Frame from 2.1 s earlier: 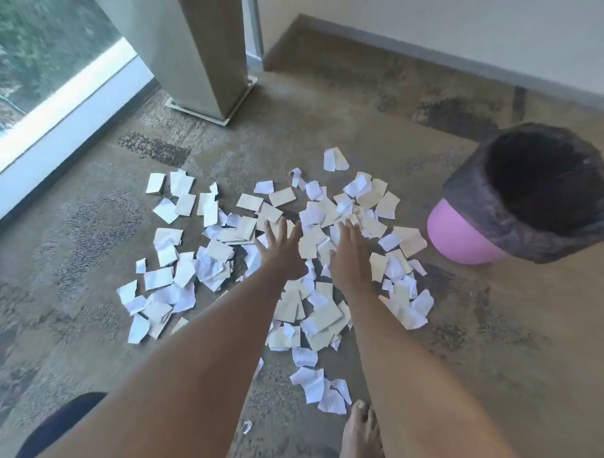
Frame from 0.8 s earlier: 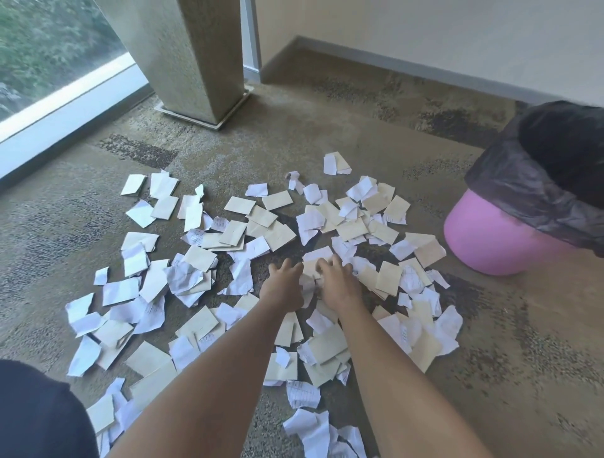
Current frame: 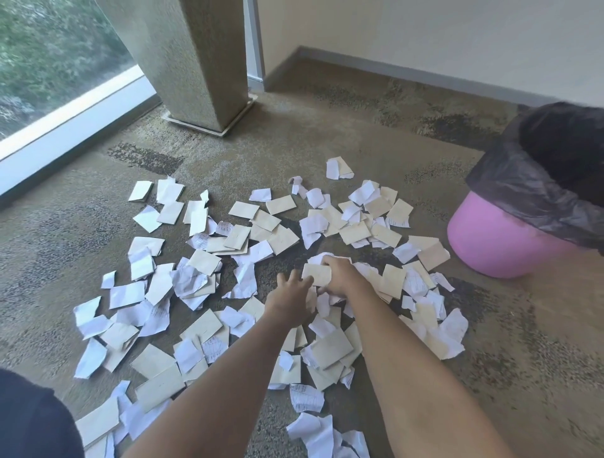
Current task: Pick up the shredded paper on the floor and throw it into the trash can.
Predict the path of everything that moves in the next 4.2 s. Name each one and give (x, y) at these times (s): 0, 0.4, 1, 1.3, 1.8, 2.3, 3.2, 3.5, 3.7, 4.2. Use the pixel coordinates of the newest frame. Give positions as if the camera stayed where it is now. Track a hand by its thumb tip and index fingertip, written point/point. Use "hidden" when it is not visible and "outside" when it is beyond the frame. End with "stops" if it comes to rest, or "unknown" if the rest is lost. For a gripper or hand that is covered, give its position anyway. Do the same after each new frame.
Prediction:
bunch of white and cream paper scraps: (321, 271) (343, 235) (551, 103) outside hidden hidden hidden hidden hidden hidden
small bunch of cream paper scraps: (304, 298) (300, 297) (355, 202) (527, 122) (597, 169) hidden hidden hidden hidden hidden
bunch of mostly white paper scraps: (438, 329) (438, 329) (438, 329) (438, 329) (438, 329) (438, 329) (424, 334) (419, 322) (418, 319) (425, 295)
small bunch of cream and white scraps: hidden hidden hidden hidden hidden (414, 287) (389, 297) (383, 302) (382, 300) (386, 321)
left hand: (309, 306)/(306, 283) (304, 286)/(301, 283) (373, 195)/(369, 202) (536, 120)/(527, 130) outside/(598, 119) (540, 151)/(553, 141) (393, 352)/(403, 309) (391, 347)/(399, 306) (386, 338)/(400, 302) (379, 338)/(380, 287)
right hand: (324, 289)/(325, 272) (342, 243)/(354, 226) (558, 124)/(571, 103) outside outside outside (409, 307)/(448, 310) (402, 315)/(436, 315) (401, 321)/(426, 318) (417, 292)/(422, 291)

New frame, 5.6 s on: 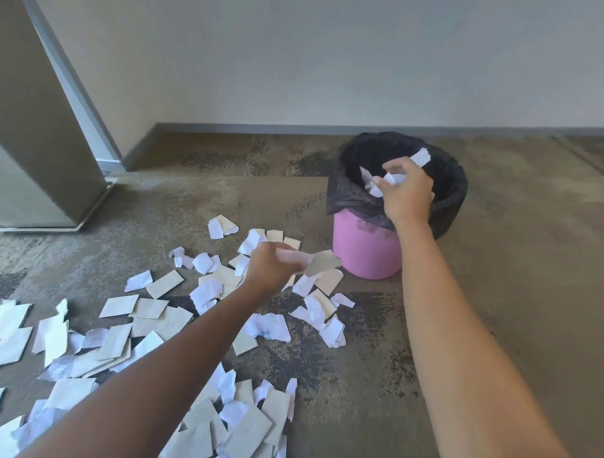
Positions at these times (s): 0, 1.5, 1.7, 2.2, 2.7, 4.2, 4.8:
white scrap and tan card bunch: (261, 330) (261, 330) (259, 327) (251, 338) (255, 343) (272, 269) (294, 254)
bunch of white and tan paper scraps: (323, 312) (323, 312) (323, 312) (315, 310) (312, 323) (305, 328) (297, 330)
left hand: (305, 263)/(302, 262) (285, 299)/(274, 275) (283, 335)/(267, 297) (265, 357)/(270, 319) (263, 358)/(265, 332) (265, 270)/(276, 262) (286, 255)/(298, 244)
right hand: (379, 174)/(386, 167) (313, 235)/(311, 224) (300, 290)/(305, 271) (311, 342)/(302, 278) (309, 348)/(302, 310) (276, 339)/(301, 316) (285, 343)/(304, 333)

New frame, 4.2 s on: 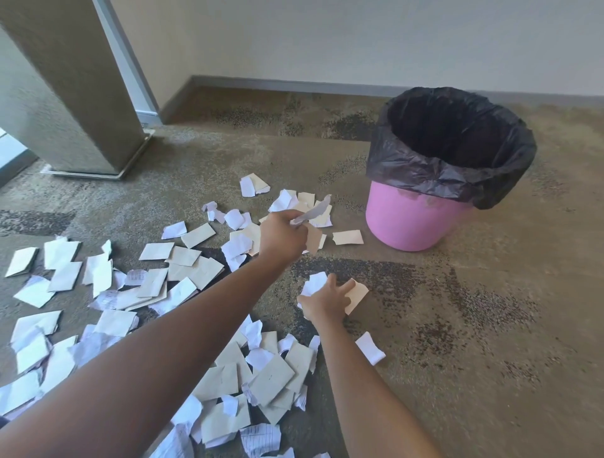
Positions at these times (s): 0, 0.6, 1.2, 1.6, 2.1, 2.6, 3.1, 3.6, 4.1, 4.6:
white scrap and tan card bunch: (310, 222) (334, 208) (342, 147) (342, 106) (457, 80) hidden hidden hidden hidden hidden
bunch of white and tan paper scraps: (332, 290) (324, 291) (326, 271) (419, 123) (455, 150) hidden hidden hidden hidden hidden
stack of cream cards and white scraps: (278, 370) (278, 370) (278, 370) (278, 370) (278, 370) (278, 370) (278, 370) (278, 370) (279, 372) (261, 369)
left hand: (298, 227)/(310, 220) (321, 213)/(334, 202) (325, 158)/(334, 146) (329, 124)/(332, 111) (442, 113)/(426, 95) (392, 151)/(398, 141) (325, 297)/(329, 273) (320, 287)/(320, 269) (303, 284)/(307, 286) (234, 270)/(245, 269)
right hand: (302, 297)/(329, 279) (311, 302)/(330, 295) (326, 253)/(334, 257) (435, 98)/(442, 107) (467, 120)/(469, 110) (465, 133)/(460, 118) (357, 310)/(374, 288) (369, 345)/(379, 341) (289, 349)/(324, 337) (239, 384)/(280, 339)

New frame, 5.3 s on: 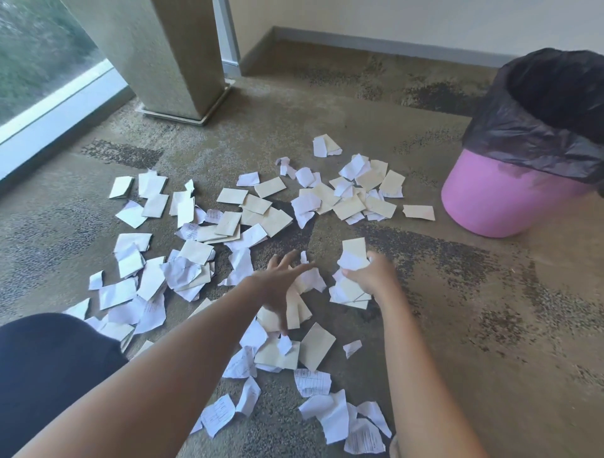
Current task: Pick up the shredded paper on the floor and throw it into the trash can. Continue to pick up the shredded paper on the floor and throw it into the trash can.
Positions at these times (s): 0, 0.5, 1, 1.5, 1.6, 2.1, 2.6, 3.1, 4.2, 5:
stack of cream cards and white scraps: (351, 276) (347, 268) (361, 235) (560, 94) outside hidden hidden hidden hidden hidden
bunch of tan card pieces: (288, 307) (294, 299) (297, 272) (360, 204) (372, 196) (488, 123) (562, 100) hidden hidden hidden
small white paper scrap: hidden hidden hidden hidden hidden hidden hidden hidden (310, 318) (269, 270)
left hand: (284, 337)/(313, 266) (285, 323)/(292, 284) (312, 259)/(307, 250) (360, 189)/(353, 184) (369, 183)/(362, 178) (486, 110)/(469, 104) outside/(528, 70) (521, 92)/(517, 98) (306, 311)/(311, 311) (260, 261)/(264, 262)
right hand: (343, 269)/(357, 263) (340, 260)/(353, 253) (358, 222)/(372, 218) (563, 86)/(585, 75) outside (583, 104)/outside outside (594, 91)/(603, 72) (308, 248)/(303, 246) (315, 428)/(264, 373)

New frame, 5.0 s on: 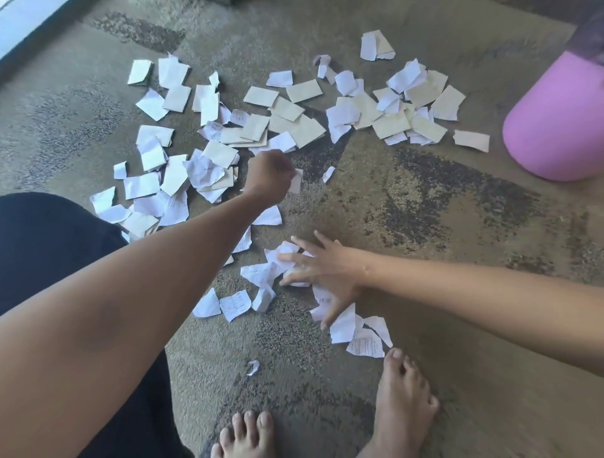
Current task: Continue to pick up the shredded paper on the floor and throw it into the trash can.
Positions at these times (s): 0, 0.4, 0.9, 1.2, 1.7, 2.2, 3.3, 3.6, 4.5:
bunch of printed scraps and cream cards: (321, 293) (337, 308) (342, 303) (343, 246) (393, 135) outside hidden hidden hidden
small white paper scrap: (295, 181) (319, 187) (326, 188) (326, 183) (411, 127) (587, 12) hidden hidden hidden
pointed white paper scrap: (379, 329) (379, 329) (379, 329) (379, 329) (379, 329) (379, 329) (379, 329) (379, 329) (362, 307)
left hand: (287, 170)/(291, 172) (314, 174)/(315, 175) (323, 175)/(323, 176) (322, 172)/(322, 172) (353, 127)/(351, 128) (561, 14)/(566, 9) (386, 256)/(408, 231) (358, 253)/(382, 246) (353, 247)/(358, 248)
right hand: (324, 329)/(281, 277) (365, 348)/(322, 307) (364, 312)/(345, 303) (352, 250)/(342, 240) (425, 124)/(424, 108) outside (469, 76)/(463, 62) (396, 179)/(393, 179) (359, 304)/(360, 298)

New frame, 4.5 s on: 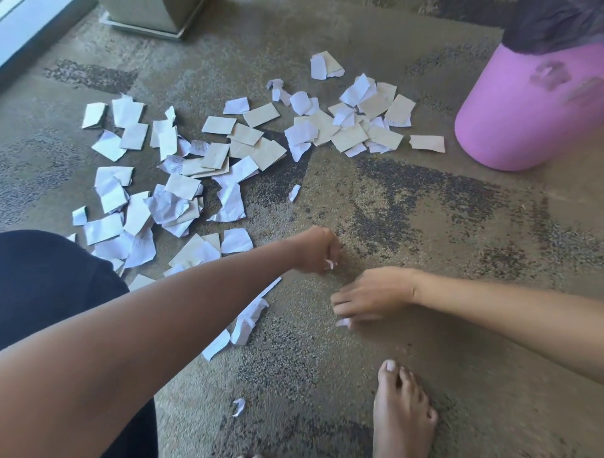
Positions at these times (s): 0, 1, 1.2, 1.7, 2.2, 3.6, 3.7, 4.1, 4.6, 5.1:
bunch of crumpled white scraps: hidden (238, 160) (238, 160) (234, 163) (224, 196) (236, 177) (252, 161) (300, 112) outside outside
bunch of tan cards and white scraps: hidden hidden (183, 192) (176, 201) (192, 226) (192, 215) (193, 202) (228, 158) (340, 91) outside
left hand: (327, 262)/(333, 263) (161, 198)/(171, 187) (175, 201)/(160, 182) (231, 237)/(203, 191) (217, 279)/(205, 217) (195, 218)/(189, 192) (199, 209)/(193, 190) (237, 161)/(232, 142) (359, 95)/(352, 63) outside
right hand: (340, 321)/(340, 314) (220, 287)/(208, 297) (227, 209)/(210, 203) (216, 186)/(230, 147) (214, 231)/(216, 186) (245, 177)/(247, 166) (252, 170)/(264, 158) (294, 117)/(295, 119) outside outside

